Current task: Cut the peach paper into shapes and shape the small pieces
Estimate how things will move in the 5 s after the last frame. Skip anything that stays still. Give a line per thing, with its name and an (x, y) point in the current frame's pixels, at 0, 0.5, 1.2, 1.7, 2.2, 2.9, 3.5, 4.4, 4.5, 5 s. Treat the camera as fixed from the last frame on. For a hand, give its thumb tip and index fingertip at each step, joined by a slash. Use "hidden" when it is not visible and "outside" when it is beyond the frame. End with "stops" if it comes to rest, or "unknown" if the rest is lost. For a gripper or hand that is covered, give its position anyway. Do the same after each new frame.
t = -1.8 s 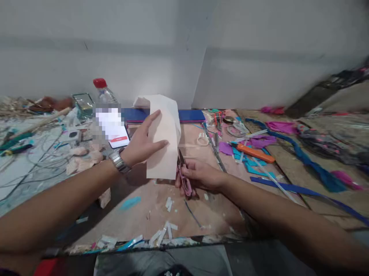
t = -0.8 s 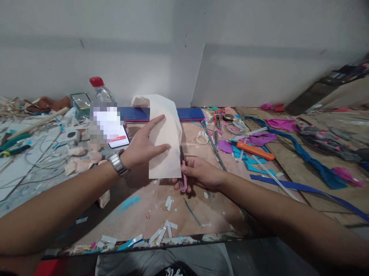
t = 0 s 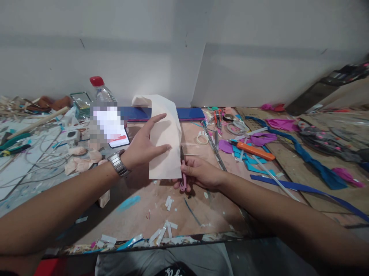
left hand: (169, 146)/(166, 115) (170, 147)/(167, 116) (170, 147)/(169, 121) (166, 138)/(163, 119) (166, 139)/(163, 117) stops
right hand: (181, 167)/(176, 171) (180, 167)/(176, 170) (180, 166)/(176, 168) (175, 173)/(176, 175) (180, 169)/(176, 173) (179, 163)/(175, 169) (178, 167)/(174, 172) stops

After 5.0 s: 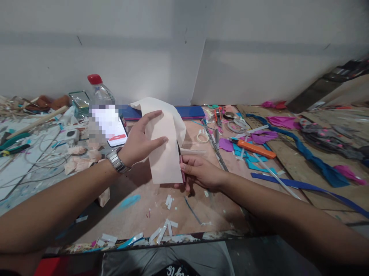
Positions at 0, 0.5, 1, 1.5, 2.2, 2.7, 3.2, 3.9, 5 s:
peach paper sheet: (165, 136) (165, 138) (165, 137) (165, 138) (162, 141) (163, 143) (165, 147) stops
pink-handled scissors: (182, 164) (183, 163) (183, 162) (183, 162) (180, 162) (181, 158) (183, 154) stops
left hand: (168, 140)/(162, 113) (169, 142)/(164, 113) (169, 142)/(164, 114) (168, 142)/(164, 113) (163, 130)/(158, 109) (167, 137)/(162, 112) (167, 136)/(164, 116) (168, 139)/(165, 117) (168, 140)/(165, 116)
right hand: (179, 166)/(175, 170) (180, 162)/(178, 169) (181, 163)/(178, 171) (181, 162)/(178, 170) (179, 165)/(176, 172) (182, 158)/(174, 163) (182, 156)/(180, 163) (183, 154)/(182, 162) (184, 153)/(185, 164)

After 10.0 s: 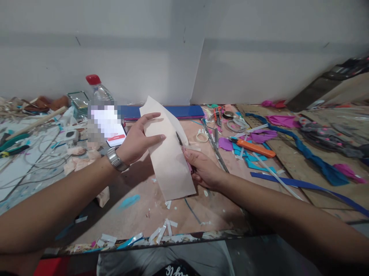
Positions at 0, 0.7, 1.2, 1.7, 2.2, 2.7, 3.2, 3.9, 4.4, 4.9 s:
left hand: (165, 136)/(161, 115) (167, 140)/(164, 115) (166, 139)/(162, 114) (169, 141)/(164, 112) (170, 143)/(166, 113) (170, 143)/(166, 112) (171, 145)/(166, 113) (170, 142)/(164, 111) (170, 142)/(164, 111) (171, 147)/(167, 114)

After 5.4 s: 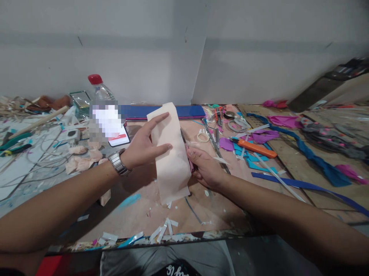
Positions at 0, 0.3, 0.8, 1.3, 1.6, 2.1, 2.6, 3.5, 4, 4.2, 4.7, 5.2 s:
peach paper sheet: (171, 153) (171, 153) (165, 154) stops
left hand: (173, 147)/(169, 114) (173, 146)/(168, 113) (170, 139)/(158, 105) (172, 144)/(165, 110) (172, 143)/(163, 108) (167, 132)/(162, 108) (167, 134)/(160, 106) (168, 138)/(153, 100) (170, 140)/(154, 99) (171, 142)/(162, 105) (171, 141)/(160, 102) (171, 140)/(159, 101)

